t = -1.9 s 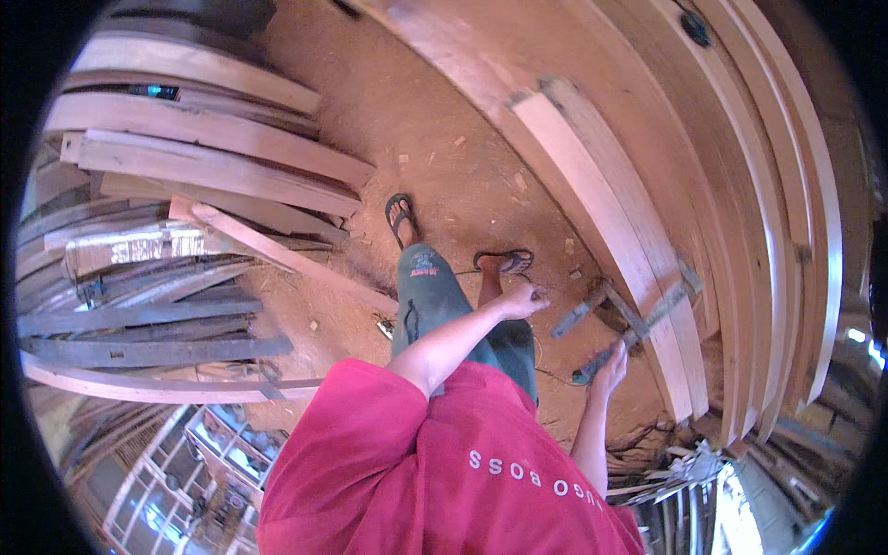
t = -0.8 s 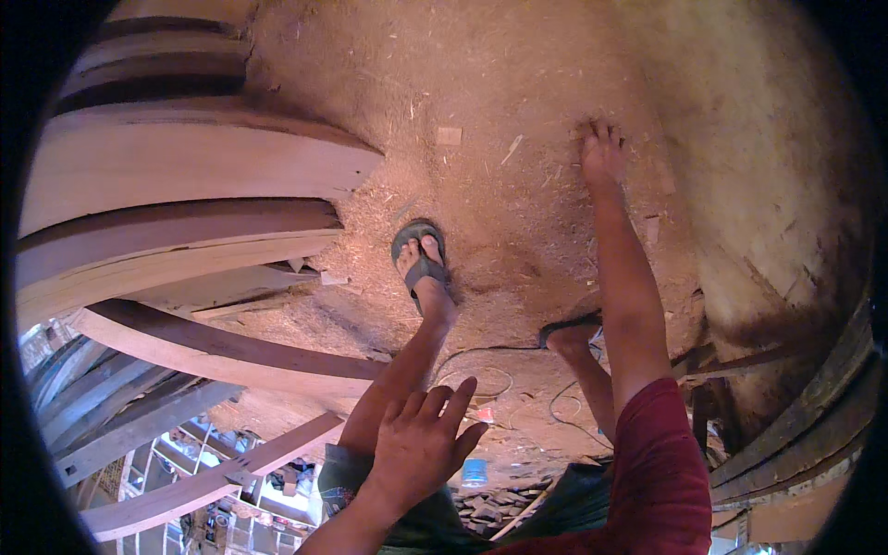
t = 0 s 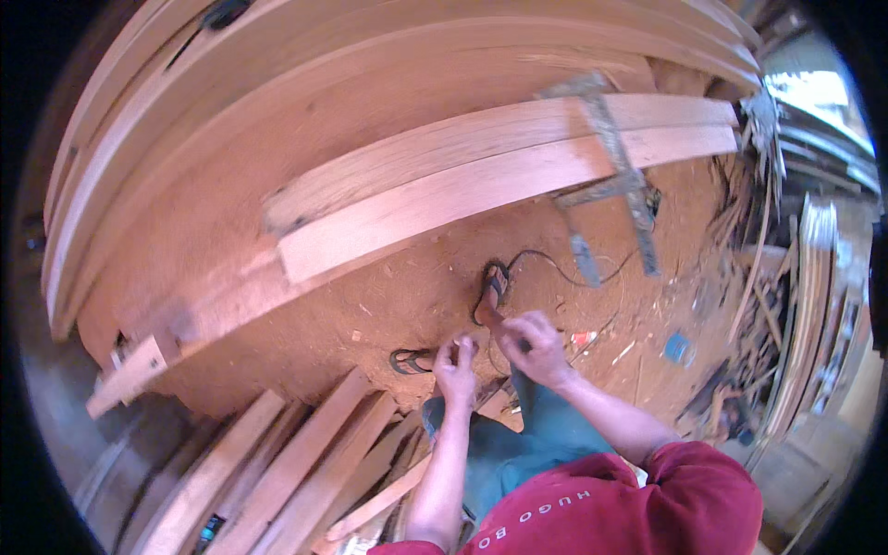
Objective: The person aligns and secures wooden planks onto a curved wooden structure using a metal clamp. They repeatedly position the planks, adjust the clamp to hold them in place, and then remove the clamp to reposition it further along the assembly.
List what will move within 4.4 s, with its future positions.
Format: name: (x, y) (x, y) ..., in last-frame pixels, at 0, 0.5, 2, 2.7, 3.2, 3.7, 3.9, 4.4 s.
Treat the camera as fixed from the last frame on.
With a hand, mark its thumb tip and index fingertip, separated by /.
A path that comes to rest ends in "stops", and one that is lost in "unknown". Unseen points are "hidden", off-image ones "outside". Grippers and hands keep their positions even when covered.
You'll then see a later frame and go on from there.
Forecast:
metal bar clamp with blue handle: (615, 150) (585, 149) (609, 157) (598, 160) (603, 159) (607, 156) (601, 151) (600, 159)
small wooden shim block: (428, 278) (502, 223) (535, 217) (522, 208) stops
left hand: (466, 338)/(463, 332) (500, 225)/(496, 226) (518, 220)/(539, 217) (507, 211)/(511, 213) (503, 213)/(515, 209) (506, 215)/(524, 212) (504, 215)/(521, 211) (506, 212)/(520, 206)
right hand: (511, 342)/(511, 326) (618, 217)/(624, 208) (588, 280)/(599, 246) (552, 281)/(563, 264) (557, 277)/(557, 277) (627, 204)/(649, 174) (623, 185)/(630, 173) (623, 194)/(627, 186)

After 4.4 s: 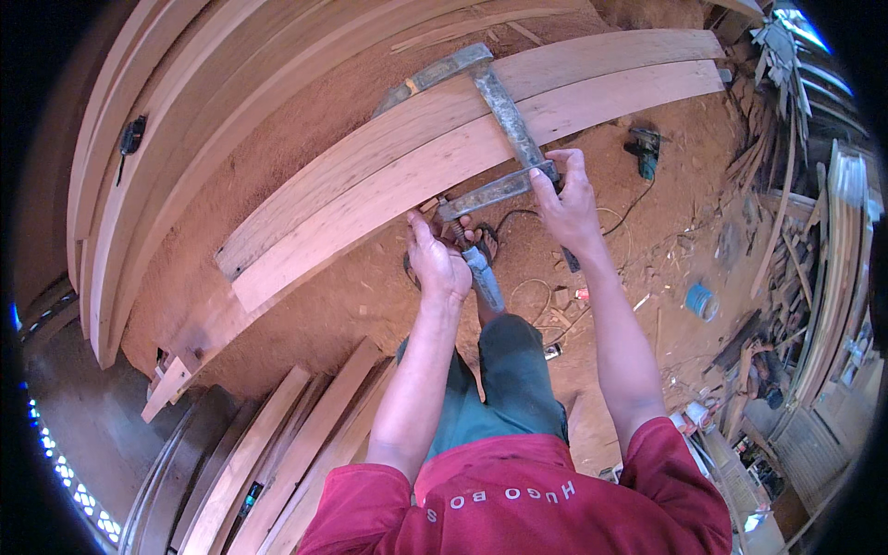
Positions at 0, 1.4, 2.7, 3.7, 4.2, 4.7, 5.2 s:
small wooden shim block: (429, 205) (443, 192) stops
left hand: (407, 214)/(428, 200) (424, 202)/(436, 204) (431, 204)/(439, 205) (424, 209)/(442, 201) (498, 268)/(506, 280) (494, 260)/(501, 280) (484, 260)/(503, 271)
right hand: (536, 171)/(549, 157) (533, 174)/(545, 159) (534, 198)/(557, 184) (528, 193)/(555, 170) stops

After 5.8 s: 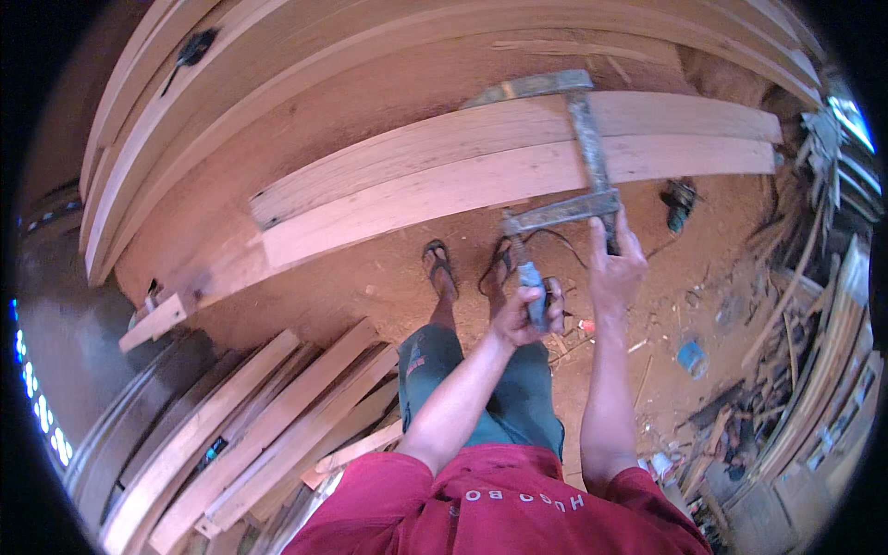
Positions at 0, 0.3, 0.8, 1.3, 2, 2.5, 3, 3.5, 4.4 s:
metal bar clamp with blue handle: (591, 155) (593, 156) (593, 153) (592, 153) (588, 155) (587, 155) (581, 163) (587, 144) (605, 196)
left hand: (537, 286)/(549, 291) (553, 278)/(549, 294) (549, 273)/(544, 293) (551, 275)/(549, 288) (546, 269)/(542, 290) (544, 272)/(542, 292) (543, 272)/(538, 289) (522, 302)/(474, 265) (236, 235)/(227, 224)
right hand: (595, 221)/(618, 205) (597, 221)/(619, 207) (597, 220)/(615, 208) (588, 225)/(599, 221) (586, 228)/(594, 218) (585, 228)/(593, 219) (582, 231)/(597, 225) (585, 224)/(608, 197) (497, 296)/(512, 291)

